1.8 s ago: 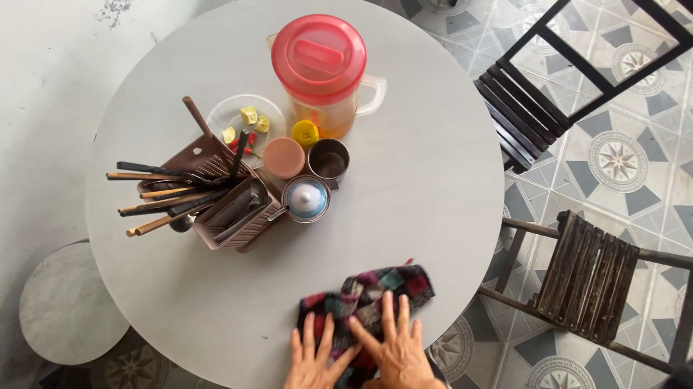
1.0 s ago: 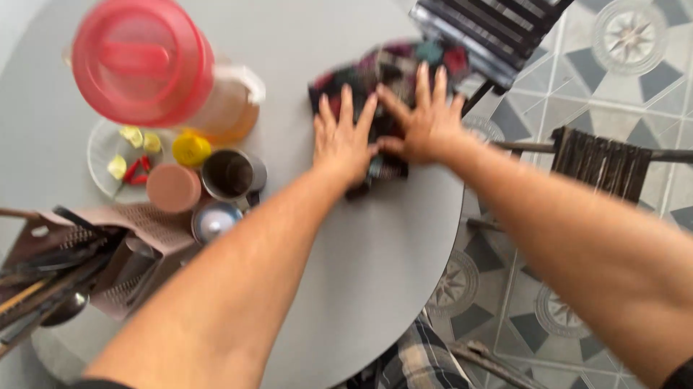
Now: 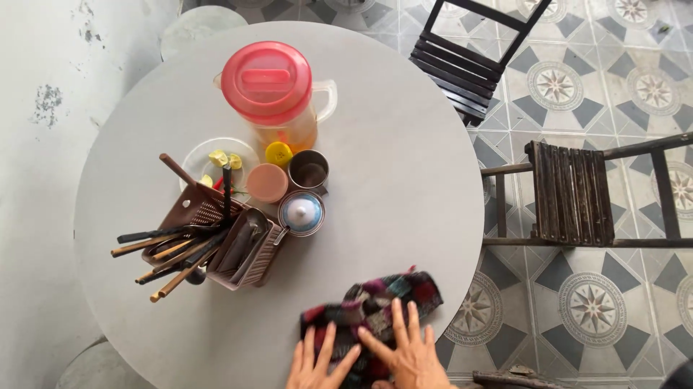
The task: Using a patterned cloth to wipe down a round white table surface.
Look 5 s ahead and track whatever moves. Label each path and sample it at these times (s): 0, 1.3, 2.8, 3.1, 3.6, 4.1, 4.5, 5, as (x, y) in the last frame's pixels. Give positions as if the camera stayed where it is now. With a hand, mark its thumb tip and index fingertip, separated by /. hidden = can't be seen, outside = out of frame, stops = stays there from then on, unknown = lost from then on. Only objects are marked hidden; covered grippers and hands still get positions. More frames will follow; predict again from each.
multicolored patterned cloth: (366, 320) (400, 102) (403, 105) (410, 114) (409, 288) (382, 281) (383, 130) (380, 98)
left hand: (349, 388)/(359, 342) (389, 143)/(385, 106) (409, 153)/(391, 106) (411, 163)/(396, 114) (393, 357)/(399, 287) (382, 353)/(371, 280) (404, 181)/(372, 135) (401, 135)/(373, 85)
right hand: outside/(360, 328) (398, 143)/(392, 102) (402, 140)/(396, 99) (407, 153)/(405, 112) (412, 346)/(410, 281) (386, 330)/(380, 274) (395, 170)/(378, 131) (392, 132)/(381, 86)

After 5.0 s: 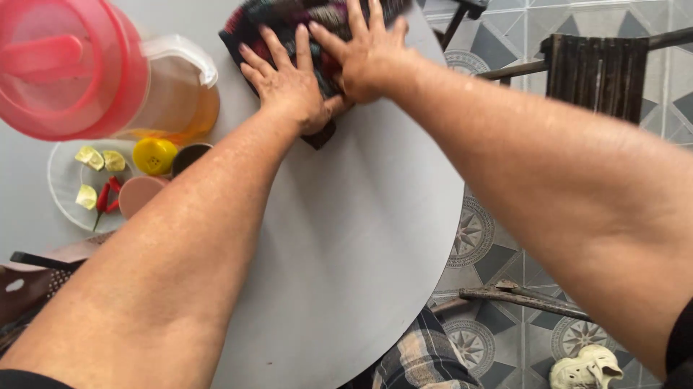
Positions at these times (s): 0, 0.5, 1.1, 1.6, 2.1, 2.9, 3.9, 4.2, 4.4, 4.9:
multicolored patterned cloth: (314, 45) (384, 311) outside (370, 180) (374, 92) outside (344, 100) (343, 100) (373, 138) outside
left hand: (351, 104)/(299, 24) (358, 383)/(371, 301) outside (364, 238)/(364, 156) (385, 154)/(376, 68) outside (350, 190)/(330, 69) (354, 183)/(334, 61) (370, 221)/(362, 103) outside/(362, 380)
right hand: (339, 99)/(315, 23) (376, 371)/(388, 309) outside (373, 252)/(376, 175) (392, 161)/(390, 82) outside (353, 170)/(348, 84) (360, 170)/(356, 83) (376, 211)/(380, 132) outside

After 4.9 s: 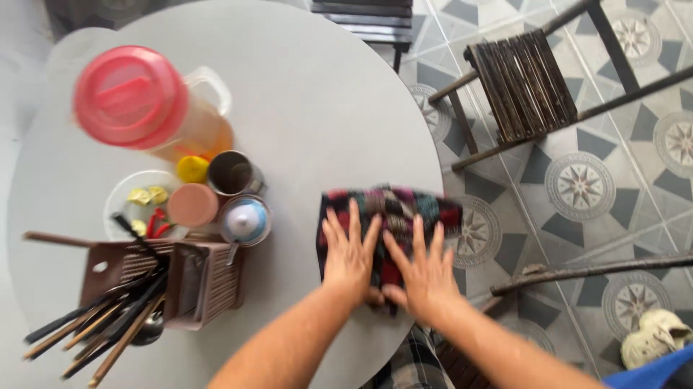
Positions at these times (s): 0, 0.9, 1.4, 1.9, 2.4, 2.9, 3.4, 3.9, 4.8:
multicolored patterned cloth: (383, 236) (334, 151) (320, 63) (370, 198) (341, 346) (352, 210) (326, 89) (343, 157) (319, 380)
left hand: (378, 300)/(376, 217) (347, 194)/(324, 134) (341, 105)/(312, 44) (374, 245)/(363, 180) outside/(331, 336) (354, 265)/(341, 196) (352, 136)/(314, 76) (362, 203)/(329, 146) outside/(309, 357)
right hand: (387, 293)/(386, 231) (352, 207)/(337, 144) (345, 117)/(323, 53) (374, 259)/(378, 191) outside/(346, 338) (360, 268)/(354, 204) (360, 149)/(328, 81) (364, 220)/(347, 153) outside/(319, 374)

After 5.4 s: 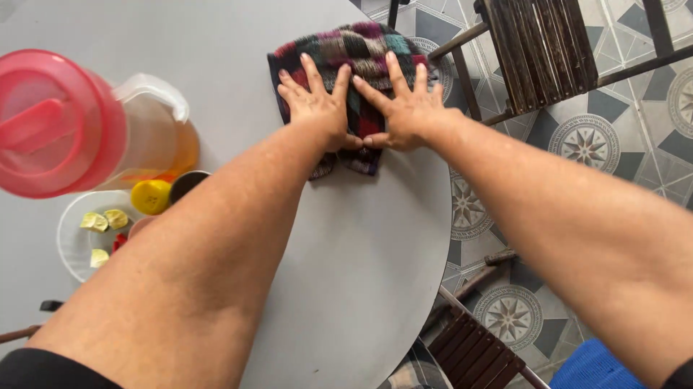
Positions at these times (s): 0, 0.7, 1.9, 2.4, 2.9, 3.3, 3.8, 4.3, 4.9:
multicolored patterned cloth: (349, 89) (368, 355) (270, 86) (378, 243) outside outside (391, 223) outside outside
left hand: (361, 147)/(345, 64) outside/(360, 333) (306, 147)/(252, 51) (385, 314)/(371, 218) outside outside (405, 296)/(387, 198) outside outside
right hand: (364, 147)/(357, 82) outside/(373, 359) (309, 162)/(273, 71) (383, 326)/(386, 241) outside outside (406, 281)/(400, 221) outside outside

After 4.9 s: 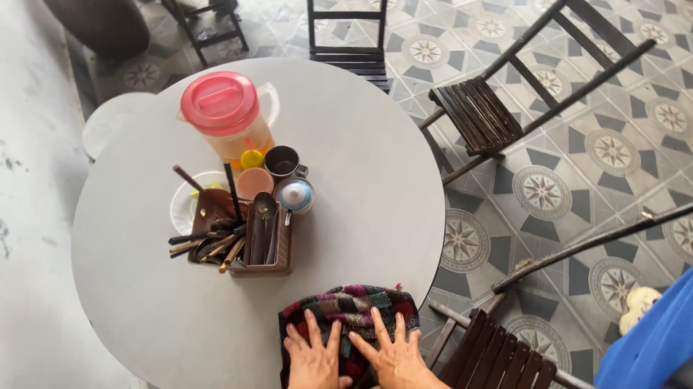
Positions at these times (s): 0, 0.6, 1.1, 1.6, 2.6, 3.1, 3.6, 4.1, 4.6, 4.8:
multicolored patterned cloth: (348, 333) (365, 198) (374, 136) (361, 199) (271, 343) (179, 191) (186, 124) (172, 134) (192, 221) (248, 287)
left hand: (349, 384)/(337, 322) (366, 238)/(356, 187) (374, 174)/(369, 124) (365, 240)/(354, 186) (283, 368)/(251, 325) (185, 211)/(169, 180) unknown
right hand: (374, 381)/(352, 334) (366, 234)/(365, 196) (375, 169)/(377, 138) (366, 236)/(363, 196) (303, 387)/(278, 350) (199, 221)/(185, 200) (193, 134)/(195, 116) (177, 133)/(176, 124) (218, 247)/(198, 230) (278, 312)/(251, 289)

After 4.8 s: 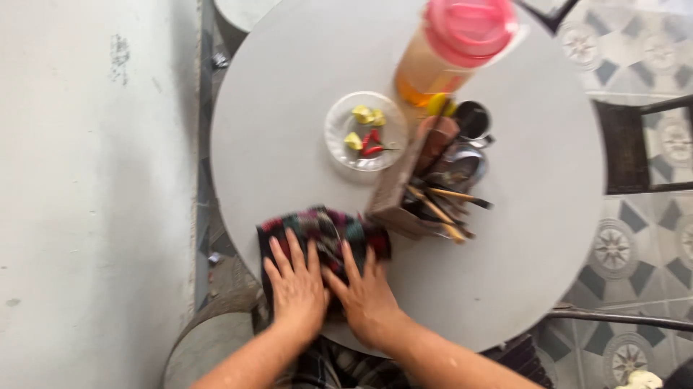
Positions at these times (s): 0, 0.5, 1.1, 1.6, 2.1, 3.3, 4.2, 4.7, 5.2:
multicolored patterned cloth: (323, 259) (427, 296) (511, 173) (514, 108) (537, 247) (554, 176) (534, 89) (420, 16) hidden
left hand: (323, 282)/(309, 235) (417, 319)/(428, 268) (508, 206)/(498, 159) (524, 147)/(506, 99) (559, 283)/(527, 234) (575, 172)/(531, 160) (546, 66)/(507, 75) (433, 12)/(415, 31) unknown
right hand: (348, 303)/(326, 263) (426, 326)/(434, 290) (499, 209)/(505, 174) (512, 144)/(510, 108) (553, 284)/(538, 248) (617, 202)/(574, 187) (662, 100)/(645, 101) (593, 48)/(576, 57) (590, 47)/(576, 55)

